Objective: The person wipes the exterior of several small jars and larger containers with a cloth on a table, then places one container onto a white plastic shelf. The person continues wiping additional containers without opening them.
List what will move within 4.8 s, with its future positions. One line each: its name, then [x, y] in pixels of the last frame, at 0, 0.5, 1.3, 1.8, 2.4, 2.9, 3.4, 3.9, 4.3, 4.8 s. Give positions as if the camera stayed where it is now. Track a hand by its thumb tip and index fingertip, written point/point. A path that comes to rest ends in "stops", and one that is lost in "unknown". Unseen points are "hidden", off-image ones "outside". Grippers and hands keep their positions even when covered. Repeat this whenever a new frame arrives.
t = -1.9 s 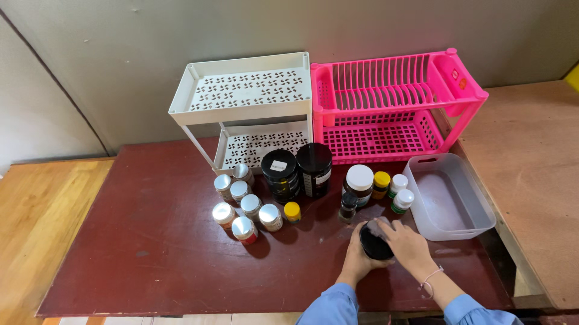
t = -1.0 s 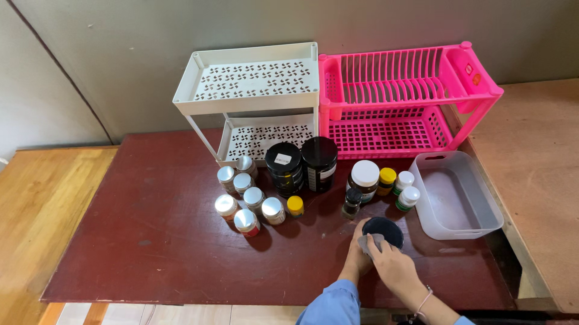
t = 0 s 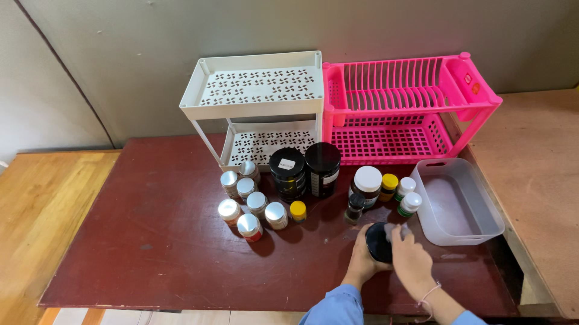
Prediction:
blue-labelled jar with black lid: [381, 244] [381, 244] [381, 245] [380, 245] [386, 248] [373, 230] [355, 206] [316, 177] [296, 142] [285, 85]
grey cloth: [396, 232] [402, 227] [405, 246] [420, 251] [433, 276] [433, 276] hidden hidden hidden hidden
left hand: [395, 266]/[372, 225] [394, 267]/[368, 225] [396, 266]/[371, 225] [397, 266]/[372, 225] [400, 271]/[374, 231] [389, 248]/[363, 212] [369, 222]/[345, 189] [316, 200]/[295, 153] [272, 145]/[261, 115] [241, 134]/[233, 101]
right hand: [399, 245]/[399, 228] [410, 239]/[407, 227] [405, 267]/[399, 241] [405, 279]/[418, 244] [397, 276]/[410, 241] [373, 257]/[391, 214] [349, 230]/[367, 185] [314, 203]/[336, 161] [283, 165]/[313, 123] [269, 102]/[300, 70]

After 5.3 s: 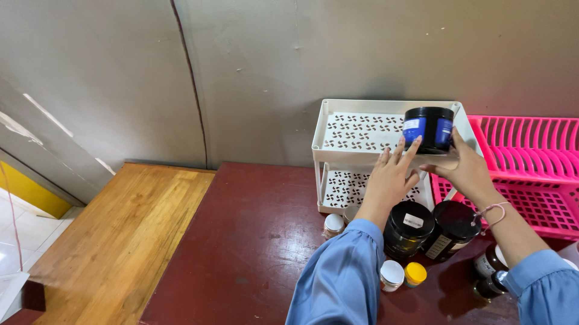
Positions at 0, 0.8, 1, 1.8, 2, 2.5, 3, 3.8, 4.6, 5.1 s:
blue-labelled jar with black lid: [428, 130] [413, 131] [402, 135] [386, 133] [384, 134] [370, 131] [364, 130] [334, 128] stops
tall black container with plain lid: [451, 229] [451, 229] [451, 229] [451, 229] [451, 229] [451, 229] [451, 229] [451, 229] [451, 229] [436, 217]
left hand: [417, 173]/[417, 140] [426, 152]/[420, 128] [415, 140]/[388, 131] [403, 149]/[409, 128] [399, 148]/[403, 127] [389, 146]/[379, 127] [373, 142]/[368, 129] [320, 139]/[327, 122] [441, 245]/[443, 221] [453, 230]/[411, 193]
right hand: [423, 167]/[453, 127] [423, 188]/[433, 146] [424, 189]/[430, 152] [424, 193]/[429, 153] [428, 196]/[431, 155] [438, 202]/[436, 153] [442, 205]/[438, 155] [440, 204]/[442, 157] [463, 245]/[468, 212] [515, 262]/[518, 226]

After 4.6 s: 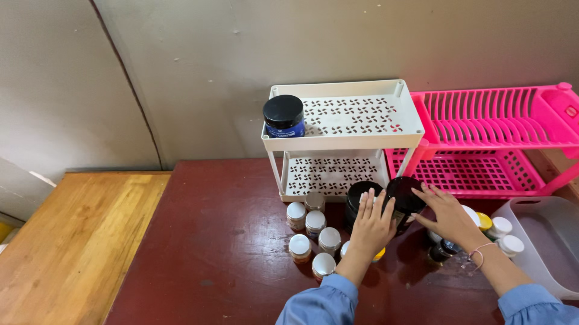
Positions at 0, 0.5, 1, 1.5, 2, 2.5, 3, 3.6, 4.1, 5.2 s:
tall black container with plain lid: [404, 202] [388, 193] [435, 203] [488, 291] [509, 286] [500, 285] [490, 272] [494, 272] [490, 273] [480, 274]
grey cloth: [464, 264] [464, 264] [464, 264] [534, 307] [565, 268] [566, 266] [569, 290] [564, 269] [573, 270] [553, 258]
left hand: [393, 219]/[392, 196] [404, 202]/[363, 173] [461, 213]/[402, 181] [509, 324]/[451, 259] [530, 320]/[482, 257] [528, 317]/[470, 257] [504, 303]/[464, 247] [518, 303]/[471, 246] [513, 304]/[470, 248] [499, 310]/[467, 248]
right hand: [412, 216]/[414, 184] [455, 226]/[456, 192] [479, 275]/[486, 272] [494, 297]/[495, 282] [521, 281]/[508, 252] [513, 277]/[497, 242] [515, 301]/[489, 278] [500, 284]/[494, 273] [510, 303]/[502, 294] [500, 289]/[483, 262]

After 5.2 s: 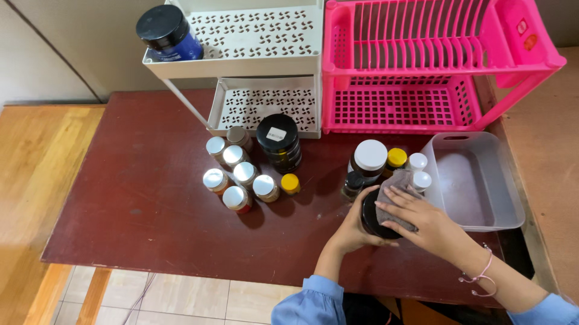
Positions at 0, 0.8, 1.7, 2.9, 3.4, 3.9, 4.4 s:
tall black container with plain lid: [382, 215] [377, 215] [381, 213] [401, 218] [375, 221] [358, 231] [370, 229]
grey cloth: [398, 200] [393, 214] [392, 213] [419, 203] [405, 217] [388, 230] [398, 224]
left hand: [390, 247]/[378, 189] [391, 244]/[375, 185] [383, 244]/[378, 187] [387, 187]/[392, 189] [368, 195]/[372, 190] [359, 215]/[333, 197] [371, 229]/[363, 204]
right hand: [388, 229]/[379, 203] [387, 248]/[375, 218] [404, 236]/[382, 223] [419, 221]/[416, 190] [408, 238]/[393, 203] [402, 254]/[376, 213] [392, 258]/[385, 198]

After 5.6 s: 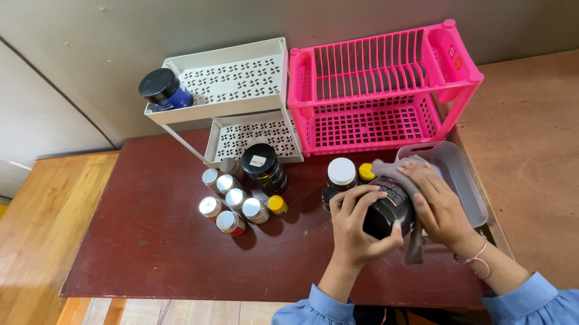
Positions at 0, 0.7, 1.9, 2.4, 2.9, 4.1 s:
tall black container with plain lid: [386, 206] [397, 206] [407, 210] [386, 187] [392, 184] [411, 185]
grey cloth: [409, 194] [423, 188] [467, 214] [443, 196] [448, 191] [452, 205]
left hand: [396, 225]/[384, 197] [410, 241]/[401, 205] [406, 249]/[428, 254] [354, 181]/[338, 162] [348, 169]/[350, 160] [375, 158]/[374, 163]
right hand: [413, 193]/[403, 167] [433, 177]/[417, 159] [440, 173]/[422, 185] [441, 172]/[429, 156] [445, 180]/[446, 153] [456, 174]/[451, 159]

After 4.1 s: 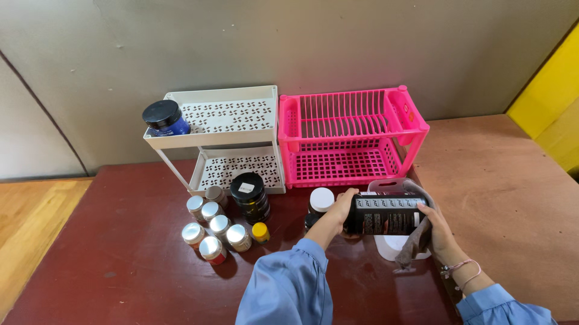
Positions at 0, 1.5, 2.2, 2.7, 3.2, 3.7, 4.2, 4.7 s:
tall black container with plain lid: [386, 215] [369, 219] [333, 245] [344, 249] [338, 247] [343, 247] [336, 246] [336, 246]
grey cloth: [420, 232] [389, 226] [365, 245] [360, 265] [351, 243] [367, 246] [372, 254] [375, 254]
left hand: [356, 190]/[354, 196] [381, 222]/[369, 198] [347, 268]/[341, 230] [359, 271]/[360, 230] [357, 272]/[328, 226] [363, 271]/[316, 227] [375, 252]/[370, 244] [356, 240]/[353, 225]
right hand: [421, 205]/[416, 194] [390, 224]/[384, 208] [364, 247]/[360, 232] [362, 266]/[346, 250] [363, 268]/[338, 246] [362, 240]/[360, 229] [372, 249]/[365, 223] [373, 247]/[367, 234]

